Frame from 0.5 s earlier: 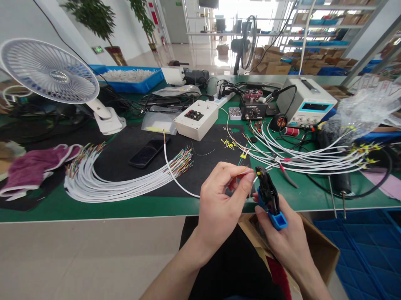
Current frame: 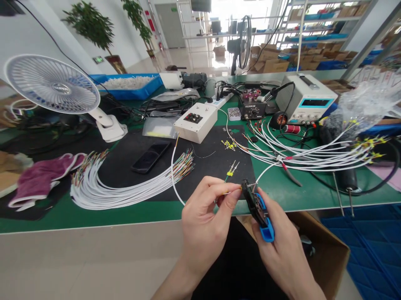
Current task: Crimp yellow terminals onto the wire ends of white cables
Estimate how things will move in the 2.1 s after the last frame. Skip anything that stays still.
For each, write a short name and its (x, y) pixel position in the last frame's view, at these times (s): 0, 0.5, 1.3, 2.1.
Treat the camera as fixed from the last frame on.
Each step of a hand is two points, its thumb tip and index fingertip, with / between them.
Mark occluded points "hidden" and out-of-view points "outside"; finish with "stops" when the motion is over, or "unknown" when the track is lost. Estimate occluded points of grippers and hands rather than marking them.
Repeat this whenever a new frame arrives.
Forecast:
blue-handled crimping tool: (259, 212) (254, 212) (255, 209) (280, 207)
yellow terminal: (246, 186) (242, 186) (245, 184) (268, 182)
left hand: (236, 194)/(241, 189) (231, 193)/(238, 190) (234, 190)/(240, 187) (261, 192)/(269, 186)
right hand: (258, 223)/(258, 190) (255, 223)/(255, 191) (251, 215)/(250, 197) (261, 211)/(260, 194)

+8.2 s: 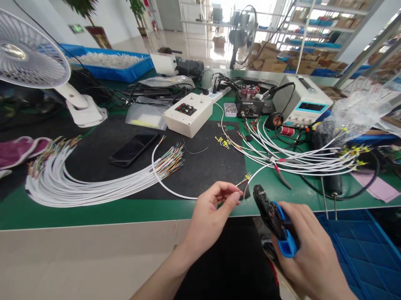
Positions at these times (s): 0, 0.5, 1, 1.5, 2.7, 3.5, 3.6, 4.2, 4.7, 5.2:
blue-handled crimping tool: (277, 223) (275, 202) (288, 181) (283, 174) (280, 177) (273, 183) (272, 183) (250, 196) stops
white cable: (187, 197) (187, 197) (189, 194) (192, 191) (189, 183) (183, 186) (183, 186) (177, 194) (176, 194) (175, 196)
yellow terminal: (270, 193) (276, 171) (282, 152) (280, 144) (275, 150) (264, 158) (263, 158) (243, 169) (241, 169) (240, 171)
left hand: (241, 193)/(240, 193) (233, 189)/(234, 189) (245, 179)/(247, 181) (251, 189)/(252, 189) (259, 160)/(261, 154) (254, 163)/(257, 161) (254, 164)/(258, 159) (235, 172)/(238, 171) (231, 174)/(235, 172) (232, 175)/(238, 172)
right hand: (279, 234)/(273, 207) (268, 212)/(269, 192) (270, 193)/(271, 189) (259, 191)/(259, 189) (262, 188)/(260, 183) (257, 193)/(255, 190) (257, 194)/(255, 191) (249, 207)/(250, 188) stops

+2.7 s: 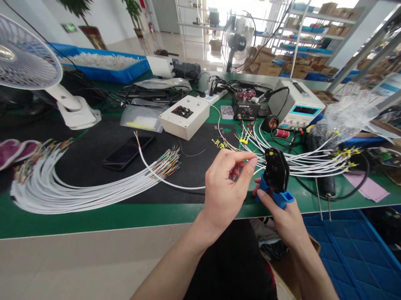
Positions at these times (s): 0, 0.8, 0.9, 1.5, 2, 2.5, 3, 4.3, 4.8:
blue-handled crimping tool: (276, 180) (269, 186) (268, 186) (247, 198) (245, 198) (245, 200) (248, 193) (310, 231) (303, 228)
white cable: (185, 188) (179, 192) (180, 191) (173, 198) (172, 199) (171, 201) (172, 203) (184, 202) (184, 202)
yellow terminal: (271, 153) (260, 161) (259, 161) (240, 172) (238, 173) (237, 174) (239, 172) hidden hidden
left hand: (255, 163)/(257, 158) (250, 167)/(253, 164) (250, 167)/(254, 163) (231, 175)/(234, 174) (228, 178)/(232, 176) (228, 178)/(234, 176) (234, 176)/(237, 175) (214, 143)/(212, 139) (211, 145)/(209, 144)
right hand: (259, 190)/(256, 185) (254, 196)/(251, 193) (253, 196)/(251, 194) (246, 210)/(246, 191) (245, 211)/(246, 191) (244, 211)/(246, 192) (244, 198)/(244, 191) (290, 235)/(278, 219) unknown

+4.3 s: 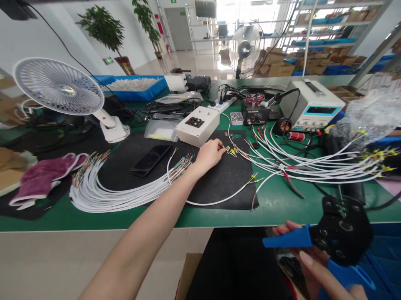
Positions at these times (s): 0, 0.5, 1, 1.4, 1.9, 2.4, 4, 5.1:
blue-handled crimping tool: (329, 243) (320, 240) (310, 237) (301, 234) (301, 236) (306, 238) hidden hidden
yellow terminal: (226, 149) (224, 149) hidden hidden hidden (252, 238) (263, 220) hidden
left hand: (225, 149)/(222, 145) (221, 151)/(219, 150) (230, 182)/(235, 181) (243, 230)/(253, 226) (248, 251)/(265, 251) (257, 245)/(257, 242) (259, 224)/(262, 222) (253, 209)/(256, 206)

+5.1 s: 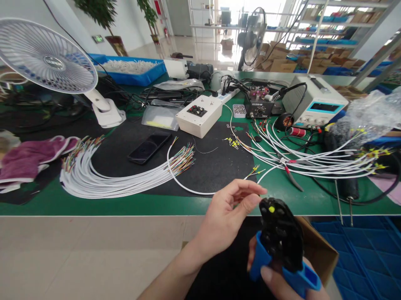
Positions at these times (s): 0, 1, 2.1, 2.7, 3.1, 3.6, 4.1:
blue-handled crimping tool: hidden (294, 186) (292, 192) (276, 205) (265, 208) (263, 209) (269, 205)
white cable: (200, 193) (199, 192) (206, 190) (201, 198) (195, 202) (196, 202) (200, 202)
yellow terminal: hidden (289, 155) (284, 162) (264, 175) (253, 180) (252, 181) (259, 179)
left hand: (261, 196)/(263, 194) (250, 179)/(251, 174) (273, 167)/(277, 167) (258, 177)/(263, 177) (246, 182)/(252, 182) (247, 182)/(253, 183) (253, 181)/(261, 181)

